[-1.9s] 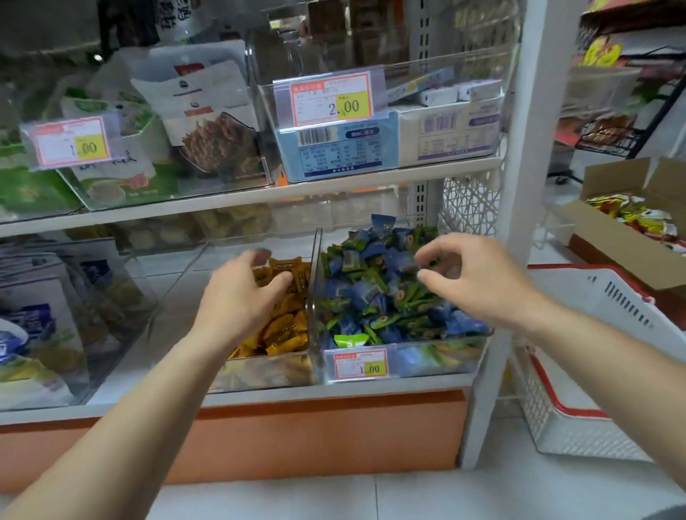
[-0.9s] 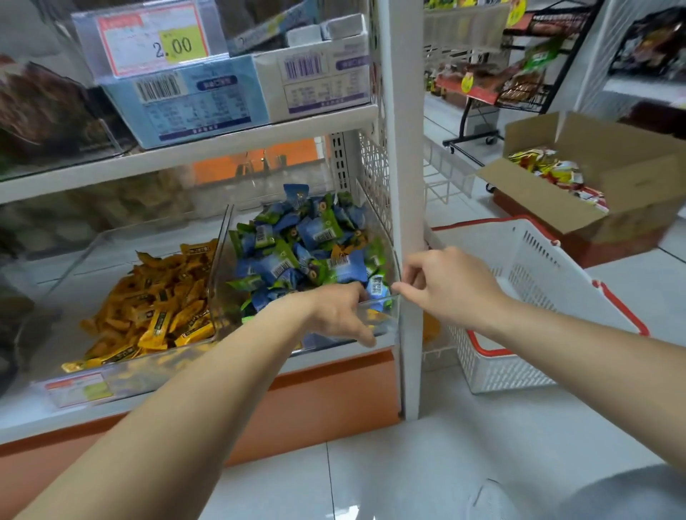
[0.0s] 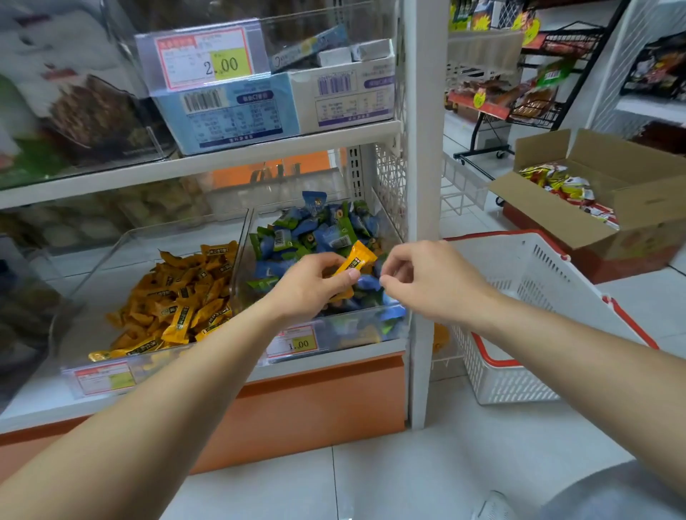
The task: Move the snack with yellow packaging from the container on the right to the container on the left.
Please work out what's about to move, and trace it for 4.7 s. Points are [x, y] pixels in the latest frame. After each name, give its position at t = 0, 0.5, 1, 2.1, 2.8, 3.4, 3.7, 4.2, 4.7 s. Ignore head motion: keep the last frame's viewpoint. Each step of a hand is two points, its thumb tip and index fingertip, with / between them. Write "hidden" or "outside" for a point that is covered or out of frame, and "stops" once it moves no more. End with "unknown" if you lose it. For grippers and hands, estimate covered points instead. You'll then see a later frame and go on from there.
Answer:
yellow snack packet: [355, 262] [266, 275] [255, 278] [190, 244] hidden hidden hidden hidden hidden
yellow snack packet: hidden hidden [348, 325] [209, 246] hidden hidden hidden hidden hidden
small bunch of yellow snack packets: hidden [363, 259] [363, 259] [363, 259] [363, 259] [363, 259] [354, 265] [313, 247] [313, 257]
left hand: [360, 269]/[355, 277] [271, 284]/[269, 287] [259, 289]/[261, 284] [219, 244]/[205, 242] [357, 258]/[358, 244] [358, 287]/[374, 260] [352, 274]/[354, 256] [315, 251]/[304, 238] [324, 264]/[321, 250]
right hand: [378, 275]/[383, 281] [343, 346]/[336, 312] [342, 343]/[333, 303] [222, 278]/[215, 252] [366, 291]/[375, 282] [379, 316]/[378, 305] [375, 305]/[374, 300] [318, 261]/[327, 262] [315, 237]/[315, 246]

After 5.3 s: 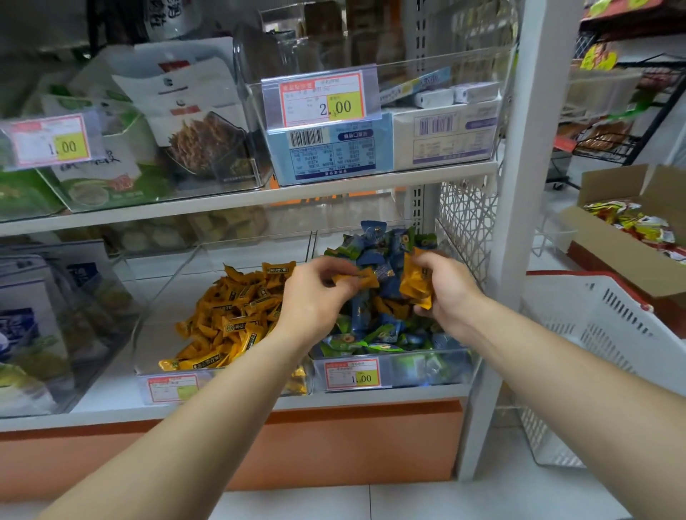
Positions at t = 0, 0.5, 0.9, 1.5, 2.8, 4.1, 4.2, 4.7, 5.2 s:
small bunch of yellow snack packets: [360, 279] [324, 252] [233, 269] hidden hidden hidden hidden hidden hidden
handful of yellow snack packets: [415, 281] [344, 277] [255, 271] hidden hidden hidden hidden hidden hidden
small bunch of yellow snack packets: [392, 309] [392, 309] [392, 309] [392, 309] [336, 263] hidden hidden hidden hidden
left hand: [357, 276]/[356, 267] [336, 250]/[330, 241] [239, 274]/[233, 256] [365, 307]/[366, 282] [355, 261]/[352, 241] [360, 349]/[365, 339] [355, 349]/[359, 338] [358, 345]/[360, 341] [356, 343]/[362, 337]
right hand: [413, 257]/[406, 261] [342, 253]/[330, 243] [246, 266]/[252, 250] [389, 295]/[383, 294] [364, 251]/[353, 262] [350, 320]/[353, 280] [351, 326]/[351, 280] [353, 330]/[353, 287] [358, 319]/[348, 295]

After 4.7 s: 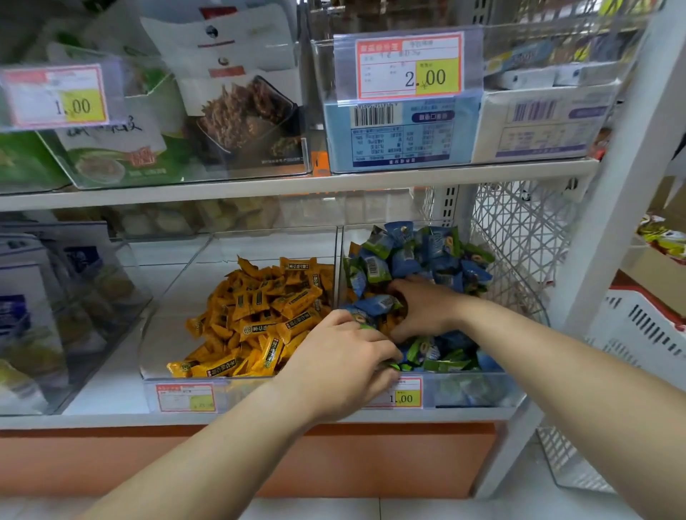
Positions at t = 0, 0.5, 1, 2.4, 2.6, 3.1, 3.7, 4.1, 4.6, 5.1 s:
small bunch of yellow snack packets: [392, 314] [402, 318] [435, 261] [319, 286] hidden hidden hidden hidden hidden hidden
handful of yellow snack packets: hidden hidden hidden hidden hidden [403, 329] [393, 327] [393, 314] [421, 272] [426, 259]
left hand: [402, 363]/[399, 355] [401, 361]/[402, 351] [421, 333]/[405, 323] [345, 289]/[327, 271] [388, 322]/[385, 301] [388, 357]/[388, 343] [388, 362]/[388, 354] [387, 360]/[388, 351] [400, 351]/[396, 325] [424, 255]/[403, 244]
right hand: [384, 340]/[381, 291] [391, 328]/[377, 301] [414, 296]/[421, 275] [387, 302]/[391, 297] [403, 322]/[402, 313] [398, 307]/[387, 293] [401, 360]/[373, 311] [396, 353]/[384, 327] [410, 288]/[418, 275] [419, 253]/[414, 256]

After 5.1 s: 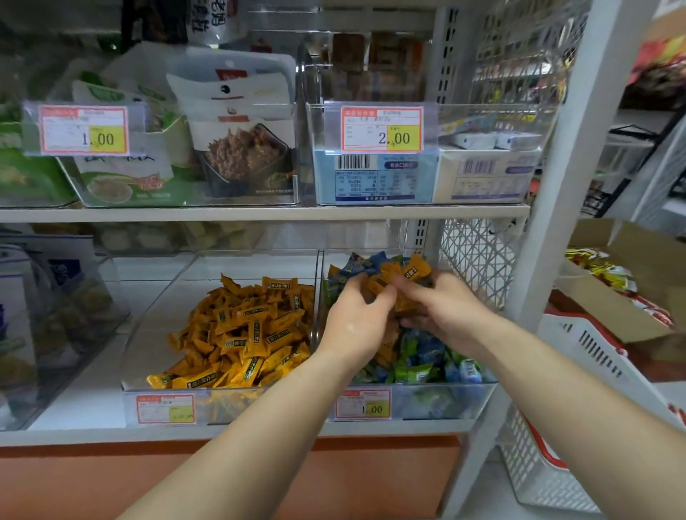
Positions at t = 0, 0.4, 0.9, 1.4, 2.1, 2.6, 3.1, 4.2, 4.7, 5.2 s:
handful of yellow snack packets: [397, 281] [360, 266] [282, 271] hidden hidden hidden hidden hidden hidden hidden
handful of yellow snack packets: hidden [385, 348] [385, 348] [387, 348] [385, 344] [391, 306] [385, 285] [292, 303] hidden hidden
left hand: [395, 278]/[377, 268] [359, 273]/[350, 255] [296, 269]/[283, 258] [362, 339]/[360, 324] [374, 373]/[363, 367] [389, 325]/[366, 278] [381, 282]/[372, 284] [312, 304]/[290, 280] [330, 346]/[313, 297] [332, 341]/[315, 296]
right hand: [391, 276]/[386, 278] [371, 268]/[362, 268] [325, 279]/[321, 258] [387, 357]/[376, 338] [376, 357]/[389, 353] [389, 294]/[393, 292] [400, 284]/[401, 267] [323, 322]/[323, 324] [340, 334]/[336, 335] [339, 299]/[343, 307]

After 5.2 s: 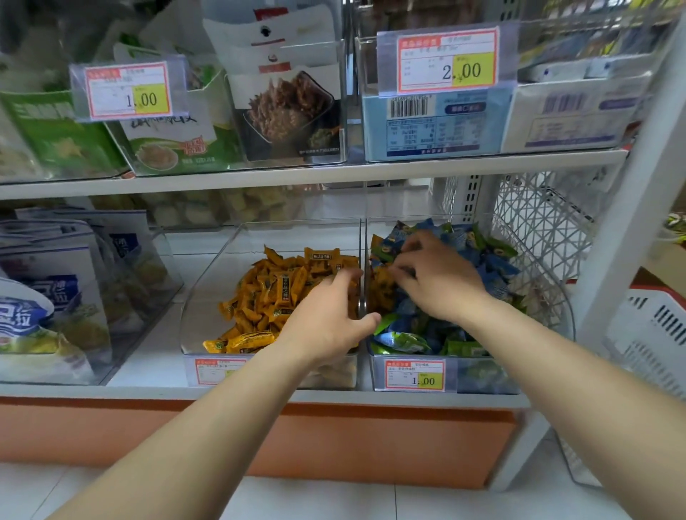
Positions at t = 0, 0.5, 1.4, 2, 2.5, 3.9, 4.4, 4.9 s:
large handful of yellow snack packets: [381, 284] [381, 284] [381, 284] [381, 284] [381, 284] [375, 264] [376, 267] [385, 260]
left hand: [380, 311]/[360, 265] [327, 267]/[304, 249] [384, 318]/[362, 263] stops
right hand: [386, 267]/[390, 276] [401, 236]/[388, 237] [434, 275]/[430, 276] [378, 283]/[378, 255] [430, 238]/[422, 227] [369, 308]/[368, 257] [373, 301]/[375, 271] [370, 263]/[382, 260]

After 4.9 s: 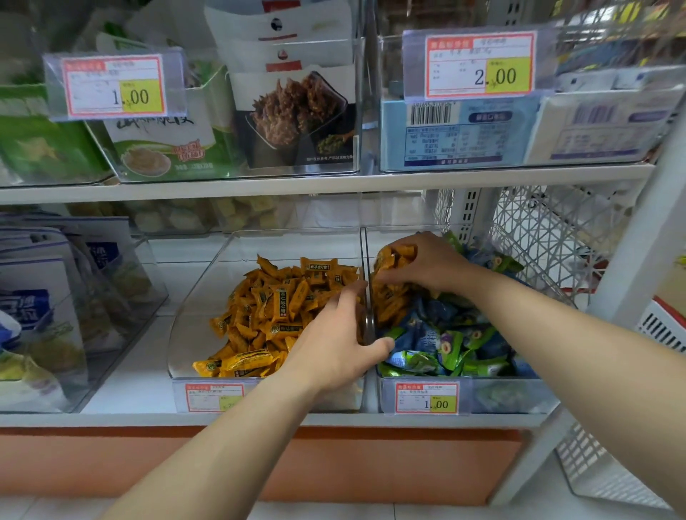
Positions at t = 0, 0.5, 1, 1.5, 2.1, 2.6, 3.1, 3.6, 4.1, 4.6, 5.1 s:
large handful of yellow snack packets: [392, 273] [425, 257] [441, 279] [409, 247] [320, 296] hidden hidden hidden hidden hidden hidden
handful of yellow snack packets: hidden hidden hidden [397, 308] [397, 308] [388, 290] [386, 290] [410, 260] [357, 234] [315, 285] [315, 285]
left hand: [394, 339]/[366, 277] [419, 286]/[379, 220] [431, 265]/[422, 247] [402, 239]/[403, 229] [282, 267]/[276, 250] [389, 324]/[364, 276] [388, 331]/[368, 275] [399, 304]/[360, 256] [374, 247]/[350, 239] [284, 277]/[269, 243] [388, 333]/[364, 300]
right hand: [374, 276]/[385, 272] [408, 239]/[407, 240] [423, 243]/[414, 254] [398, 214]/[389, 227] [329, 233]/[326, 238] [375, 342]/[359, 304] [375, 316]/[366, 310] [403, 234]/[401, 235] [356, 211]/[349, 217] [300, 232]/[297, 236] [377, 298]/[369, 271]

